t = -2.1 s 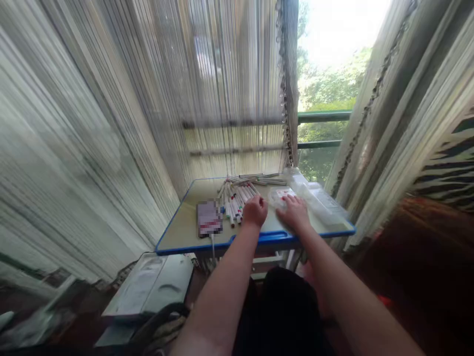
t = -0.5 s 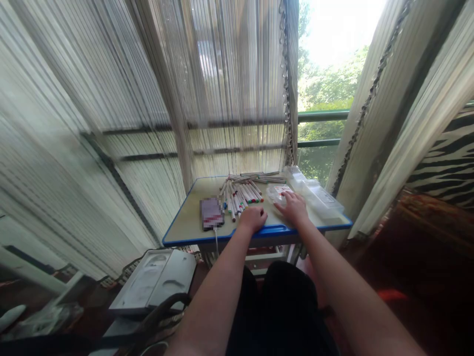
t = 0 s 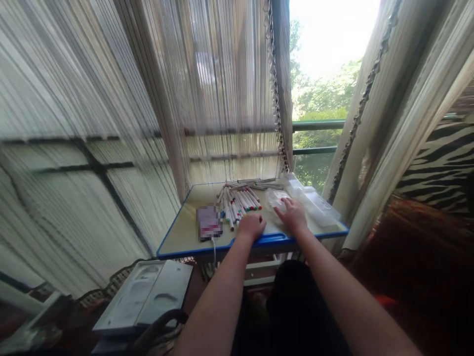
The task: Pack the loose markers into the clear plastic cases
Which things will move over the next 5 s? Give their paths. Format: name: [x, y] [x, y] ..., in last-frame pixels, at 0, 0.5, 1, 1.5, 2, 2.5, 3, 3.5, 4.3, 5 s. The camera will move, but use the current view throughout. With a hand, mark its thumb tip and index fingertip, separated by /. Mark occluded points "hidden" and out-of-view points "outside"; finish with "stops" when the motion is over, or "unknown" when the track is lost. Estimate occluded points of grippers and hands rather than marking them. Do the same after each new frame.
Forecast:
left hand: [263, 220]/[261, 224] [262, 218]/[260, 222] [265, 217]/[260, 223] [264, 219]/[259, 221] [264, 196]/[263, 196] [264, 195]/[264, 197] [265, 202]/[266, 203] [263, 196]/[264, 195] [268, 205]/[269, 198] [266, 196]/[267, 193]
right hand: [276, 207]/[281, 200] [278, 204]/[284, 198] [277, 203]/[284, 197] [286, 197]/[284, 198] [295, 197]/[292, 198] [300, 196]/[301, 196] [293, 201]/[290, 200] [285, 206]/[285, 200] [288, 201]/[292, 194] [298, 206]/[294, 193]

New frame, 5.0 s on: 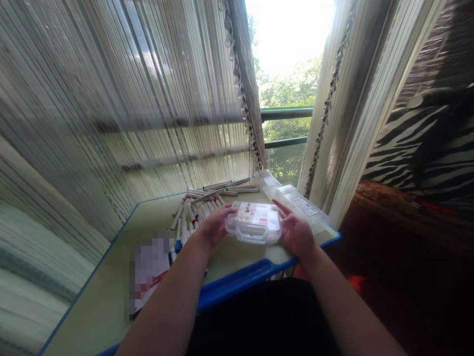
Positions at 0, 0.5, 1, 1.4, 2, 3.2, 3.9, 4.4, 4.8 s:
clear plastic case with carry handle: [254, 222] [251, 214] [252, 213] [255, 209] [253, 205] [261, 216] [281, 220] [289, 211] [287, 213]
tall clear case with colorful label: [303, 208] [303, 208] [303, 208] [303, 208] [303, 208] [294, 201] [292, 196] [304, 198] [266, 187]
left hand: [239, 211]/[241, 205] [239, 208]/[230, 196] [242, 207]/[242, 202] [244, 209]/[248, 217] [235, 205]/[243, 211] [250, 214]/[242, 202] [272, 223]/[266, 210] [277, 210]/[276, 199] [231, 189]/[215, 170]
right hand: [281, 219]/[274, 200] [267, 218]/[268, 208] [269, 218]/[267, 210] [269, 215]/[268, 210] [283, 209]/[275, 211] [302, 224]/[313, 206] [306, 210]/[307, 199] [330, 213]/[311, 203] [285, 194]/[273, 191]

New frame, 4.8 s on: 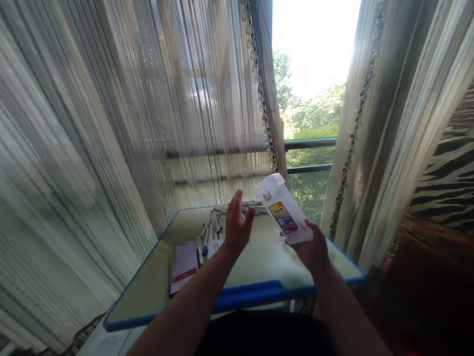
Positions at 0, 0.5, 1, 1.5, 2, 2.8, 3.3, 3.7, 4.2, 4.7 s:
tall clear case with colorful label: [283, 211] [225, 231] [229, 241] [225, 223] [209, 212] [218, 213] [213, 213] stops
white marker with green cap: hidden hidden hidden hidden hidden [230, 235] [228, 239] [230, 225] [239, 207] [226, 213]
left hand: [252, 208]/[241, 192] [220, 206]/[215, 197] [203, 201]/[210, 203] [210, 219]/[230, 212] [212, 221]/[205, 206] [219, 229]/[213, 212] [212, 222]/[208, 208] [212, 221]/[207, 208] [205, 219]/[200, 208] unknown
right hand: [300, 220]/[290, 215] [226, 229]/[221, 215] [236, 240]/[222, 225] [227, 226]/[229, 211] [230, 234]/[236, 233] [227, 236]/[233, 230] [238, 232]/[234, 226] [238, 226]/[237, 223] [245, 209]/[247, 212] [236, 226]/[238, 227]

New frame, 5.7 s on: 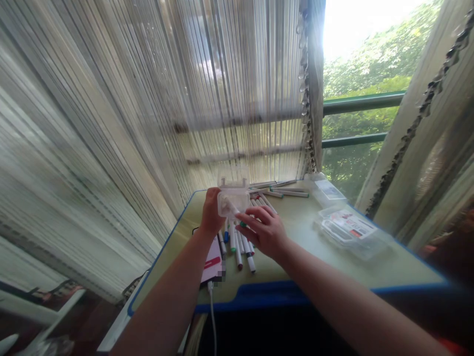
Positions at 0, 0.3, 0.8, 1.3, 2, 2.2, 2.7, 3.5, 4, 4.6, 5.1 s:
tall clear case with colorful label: [233, 200] [244, 201] [241, 201] [243, 200] [237, 197] [230, 193] [227, 190] [232, 193] [231, 193] [232, 193] [218, 185]
white marker with green cap: [236, 214] [238, 213] [237, 212] [237, 214] [231, 209] [225, 204] [223, 204] [227, 206] [227, 205] [228, 205] [217, 198]
white marker with yellow cap: [254, 234] [254, 234] [254, 234] [254, 234] [254, 234] [254, 234] [253, 232] [253, 230] [267, 197] [270, 204] [246, 230]
left hand: [227, 204]/[226, 196] [233, 208]/[235, 196] [233, 206]/[235, 194] [233, 207]/[238, 195] [228, 204]/[229, 195] [224, 202]/[223, 190] [222, 201]/[220, 191] [225, 202]/[224, 192] [223, 202]/[223, 193] [224, 202]/[223, 192] [221, 198]/[214, 188]
right hand: [238, 228]/[235, 218] [241, 221]/[237, 213] [243, 218]/[238, 211] [238, 223]/[234, 212] [252, 212]/[249, 199] [254, 214]/[251, 214] [253, 226]/[255, 225] [253, 230]/[259, 229] [257, 208]/[258, 207] [260, 203]/[260, 209] [242, 251]/[254, 243]

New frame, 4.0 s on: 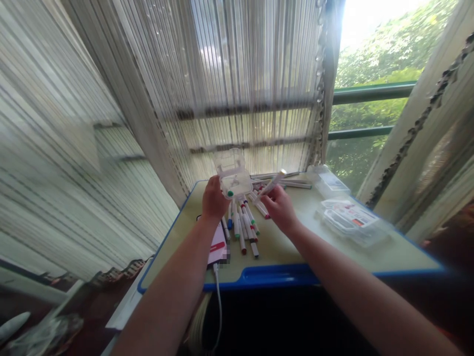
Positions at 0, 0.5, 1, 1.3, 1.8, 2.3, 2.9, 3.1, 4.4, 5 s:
tall clear case with colorful label: [235, 181] [236, 181] [221, 173] [225, 173] [239, 187] [242, 186] [243, 187] [243, 187] [217, 177] [234, 181]
white marker with green cap: [230, 193] [231, 193] [220, 187] [225, 189] [236, 197] [237, 198] [239, 198] [239, 198] [223, 180] [229, 194]
white marker with yellow cap: [271, 185] [274, 191] [249, 216] [252, 206] [266, 203] [265, 206] [269, 196] [265, 193] [278, 186] [257, 204]
white marker with black cap: [252, 239] [252, 239] [252, 242] [260, 233] [254, 208] [252, 204] [252, 193] [251, 192] hidden hidden
left hand: [226, 190]/[226, 181] [228, 190]/[227, 180] [225, 186]/[217, 176] [227, 186]/[221, 178] [227, 192]/[229, 183] [229, 191]/[230, 182] [230, 192]/[231, 182] [231, 192]/[231, 181] [218, 189]/[210, 182] [228, 191]/[227, 181]
right hand: [261, 196]/[262, 195] [264, 191]/[263, 196] [244, 237]/[256, 229] [256, 228]/[260, 225] [252, 205]/[258, 206] [261, 226]/[258, 209] [253, 201]/[264, 200] [257, 200]/[261, 198] [272, 186]/[276, 194] [258, 212]/[260, 210]

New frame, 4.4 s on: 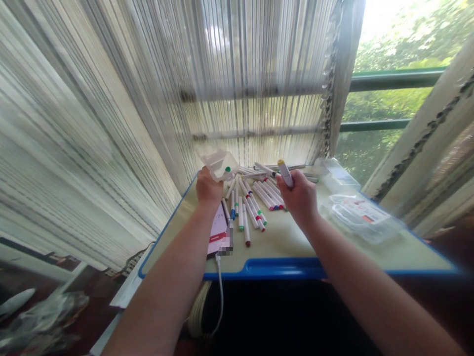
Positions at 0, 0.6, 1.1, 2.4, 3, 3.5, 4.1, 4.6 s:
tall clear case with colorful label: [221, 165] [239, 170] [236, 171] [235, 171] [245, 179] [248, 180] [250, 179] [241, 174]
white marker with green cap: [227, 169] [232, 183] [229, 183] [229, 182] [235, 190] [239, 191] [249, 189] [246, 182]
white marker with yellow cap: [287, 176] [262, 195] [274, 180] [278, 181] [259, 195] [252, 196] [255, 191] [252, 182]
left hand: [221, 178]/[214, 170] [232, 180]/[231, 170] [230, 180]/[230, 170] [225, 179]/[225, 171] [235, 183]/[237, 175] [236, 184]/[241, 172] [235, 184]/[240, 173] [231, 181]/[232, 169]
right hand: [280, 177]/[284, 185] [262, 203]/[264, 202] [267, 182]/[269, 182] [276, 186]/[271, 178] [256, 200]/[255, 195] [255, 200]/[249, 191] [257, 193]/[256, 195] [260, 193]/[258, 192]

